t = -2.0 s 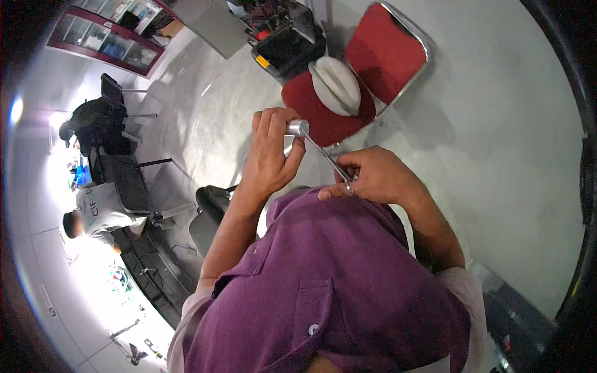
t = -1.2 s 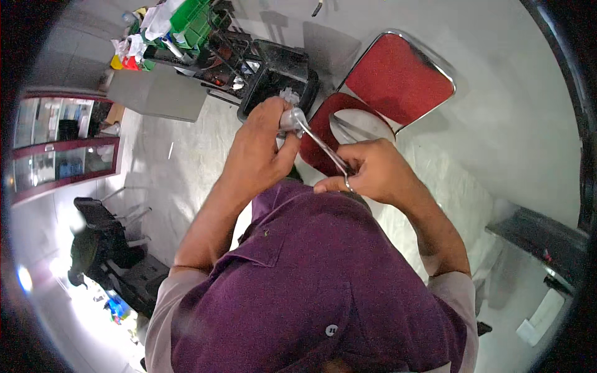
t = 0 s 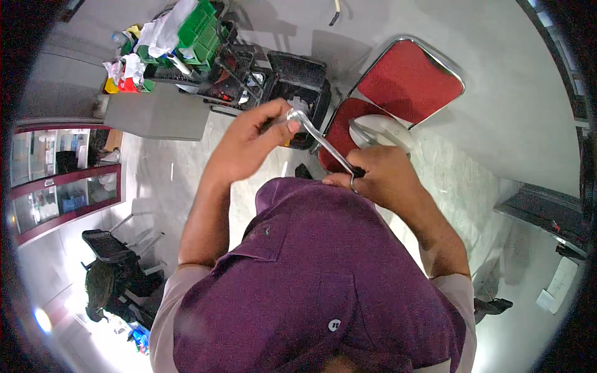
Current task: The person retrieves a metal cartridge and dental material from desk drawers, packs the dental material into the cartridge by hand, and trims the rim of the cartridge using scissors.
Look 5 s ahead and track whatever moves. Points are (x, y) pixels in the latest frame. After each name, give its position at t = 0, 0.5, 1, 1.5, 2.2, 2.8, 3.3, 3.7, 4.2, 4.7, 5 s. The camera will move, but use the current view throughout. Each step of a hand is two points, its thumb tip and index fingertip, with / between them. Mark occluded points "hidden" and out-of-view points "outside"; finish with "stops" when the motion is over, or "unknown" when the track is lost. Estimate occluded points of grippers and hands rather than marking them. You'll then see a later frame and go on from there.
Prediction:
silver metal cartridge tube: (285, 118) (274, 107) (279, 105) (285, 104) (273, 128) (277, 125) (282, 137) (270, 138) (276, 105) (262, 88) (253, 72)
steel scissors: (328, 146) (321, 157) (333, 153) (339, 159) (318, 156) (319, 156) (318, 161) (319, 154) (321, 146) (294, 116) (278, 102)
left hand: (293, 128)/(292, 129) (273, 102)/(282, 112) (281, 101)/(287, 106) (288, 105)/(291, 103) (280, 135)/(271, 115) (264, 128)/(274, 124) (271, 129)/(283, 134) (274, 129)/(281, 132) (286, 112)/(280, 94) (267, 92)/(261, 80) (256, 77)/(252, 65)
right hand: (330, 191)/(358, 172) (317, 204)/(338, 180) (325, 196)/(335, 174) (332, 198)/(340, 177) (312, 209)/(333, 178) (320, 199)/(343, 179) (314, 209)/(335, 183) (321, 194)/(344, 177) (311, 185)/(329, 173) (283, 144)/(300, 137) (263, 125)/(285, 128)

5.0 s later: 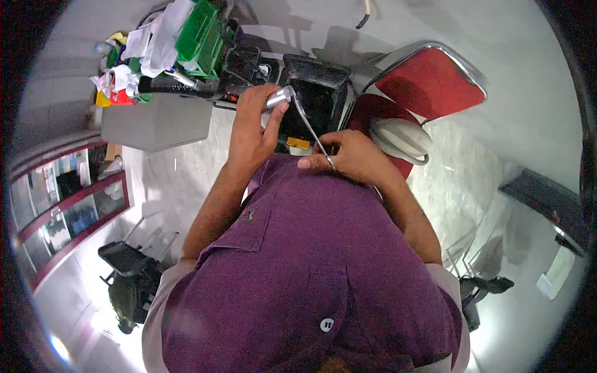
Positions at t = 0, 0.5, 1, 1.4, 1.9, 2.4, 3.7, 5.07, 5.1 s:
silver metal cartridge tube: (279, 97) (300, 90) (299, 96) (301, 102) (307, 105) (313, 112) (270, 104) (298, 89) (295, 91)
steel scissors: (312, 131) (324, 113) (325, 115) (325, 124) (331, 126) (329, 126) (339, 125) (346, 99) (347, 98)
left hand: (284, 104)/(277, 88) (305, 96)/(301, 80) (301, 95)/(304, 94) (297, 96)/(304, 105) (305, 102)/(308, 103) (311, 109)/(313, 110) (271, 101)/(278, 104) (287, 86)/(304, 82) (283, 84)/(305, 85)
right hand: (303, 166)/(319, 156) (309, 142)/(324, 138) (317, 151)/(331, 136) (321, 163)/(331, 142) (320, 163)/(331, 141) (315, 159)/(324, 136) (326, 155)/(334, 148) (361, 148)/(373, 120) (361, 153)/(375, 123)

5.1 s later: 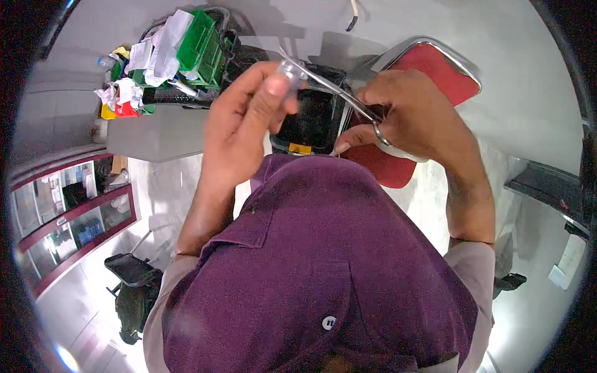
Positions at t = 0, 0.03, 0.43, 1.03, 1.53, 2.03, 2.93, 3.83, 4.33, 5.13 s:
silver metal cartridge tube: (289, 80) (286, 82) (299, 87) (283, 89) (284, 81) (276, 74) (270, 81) (272, 83) (267, 80) (270, 70)
steel scissors: (338, 91) (338, 91) (338, 105) (336, 98) (333, 102) (328, 96) (319, 98) (319, 97) (320, 95) (314, 93)
left hand: (278, 76)/(295, 75) (274, 74)/(296, 78) (288, 74)/(307, 87) (275, 70)/(297, 83) (297, 91)/(290, 64) (269, 73)/(278, 63) (291, 90)/(280, 59) (289, 84)/(286, 68) (281, 80)/(277, 65) (267, 72)/(267, 57)
right hand: (354, 137)/(365, 110) (355, 141)/(367, 113) (346, 177)/(354, 120) (343, 154)/(360, 118) (327, 165)/(343, 118) (326, 148)/(348, 121) (311, 162)/(337, 123) (316, 163)/(336, 120) (317, 149)/(338, 122) (308, 144)/(333, 120)

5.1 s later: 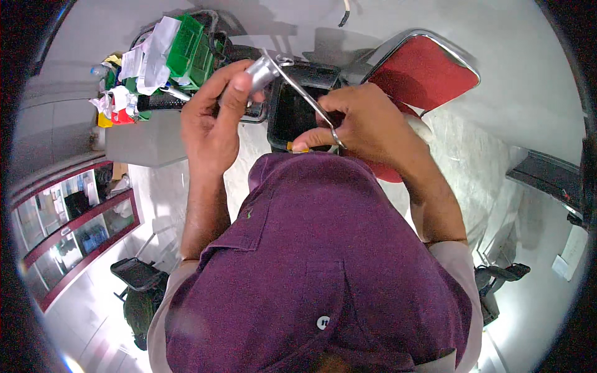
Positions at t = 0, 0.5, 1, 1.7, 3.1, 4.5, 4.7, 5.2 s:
silver metal cartridge tube: (257, 76) (253, 83) (249, 89) (249, 91) (282, 82) (284, 92) (277, 95) (258, 81)
steel scissors: (305, 96) (304, 104) (301, 99) (326, 97) (344, 102) (330, 104) (323, 100) (325, 98)
left hand: (254, 79)/(254, 63) (273, 89)/(259, 62) (268, 93)/(258, 68) (241, 78)/(259, 81) (282, 87)/(280, 69) (277, 89)/(291, 85) (258, 77)/(283, 85) (279, 88)/(265, 62)
right hand: (301, 150)/(327, 123) (295, 167)/(319, 128) (295, 154)/(323, 124) (312, 158)/(332, 135) (342, 188)/(351, 117) (333, 177)/(349, 117) (331, 158)/(350, 115) (327, 165)/(350, 122)

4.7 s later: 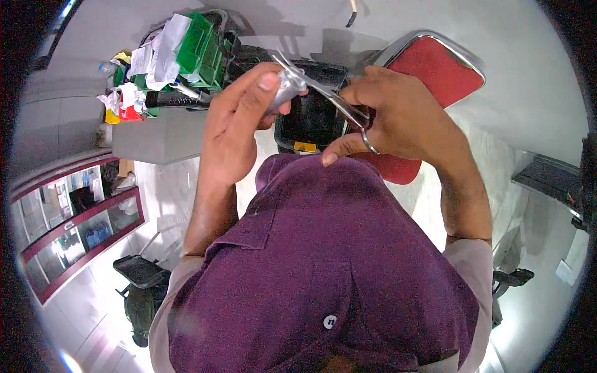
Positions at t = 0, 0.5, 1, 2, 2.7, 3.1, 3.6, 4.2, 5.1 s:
silver metal cartridge tube: (286, 88) (268, 74) (275, 79) (265, 73) (256, 73) (260, 70) (263, 76) (252, 73) (255, 76)
steel scissors: (330, 95) (332, 93) (328, 95) (320, 96) (318, 92) (321, 98) (313, 88) (310, 96) (313, 90)
left hand: (268, 70)/(292, 79) (288, 81)/(275, 56) (291, 85)/(284, 60) (283, 78)/(269, 50) (268, 73)/(262, 54) (279, 77)/(266, 51) (282, 82)/(270, 56) (277, 78)/(260, 49) (274, 75)/(265, 54)
right hand: (339, 152)/(357, 110) (334, 159)/(357, 117) (322, 164)/(346, 117) (308, 165)/(339, 125) (311, 147)/(342, 117) (314, 166)/(337, 128) (301, 153)/(337, 116) (306, 157)/(334, 126) (305, 151)/(339, 120)

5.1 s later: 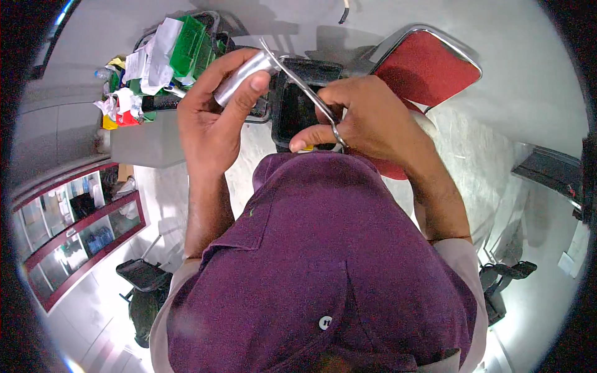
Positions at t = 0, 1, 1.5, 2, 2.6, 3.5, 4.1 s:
silver metal cartridge tube: (245, 77) (252, 81) (245, 79) (254, 77) (249, 88) (229, 81) (232, 81)
steel scissors: (305, 89) (302, 97) (297, 90) (306, 101) (295, 101) (327, 113) (334, 113)
left hand: (264, 76)/(255, 55) (275, 86)/(258, 56) (266, 78)/(256, 59) (247, 68)/(257, 70) (258, 80)/(263, 74) (208, 60)/(243, 73) (203, 63)/(238, 58)
right hand: (299, 150)/(333, 118) (287, 162)/(315, 120) (284, 144)/(317, 118) (294, 161)/(315, 136) (286, 164)/(317, 123) (325, 143)/(329, 148) (326, 139)/(329, 147)

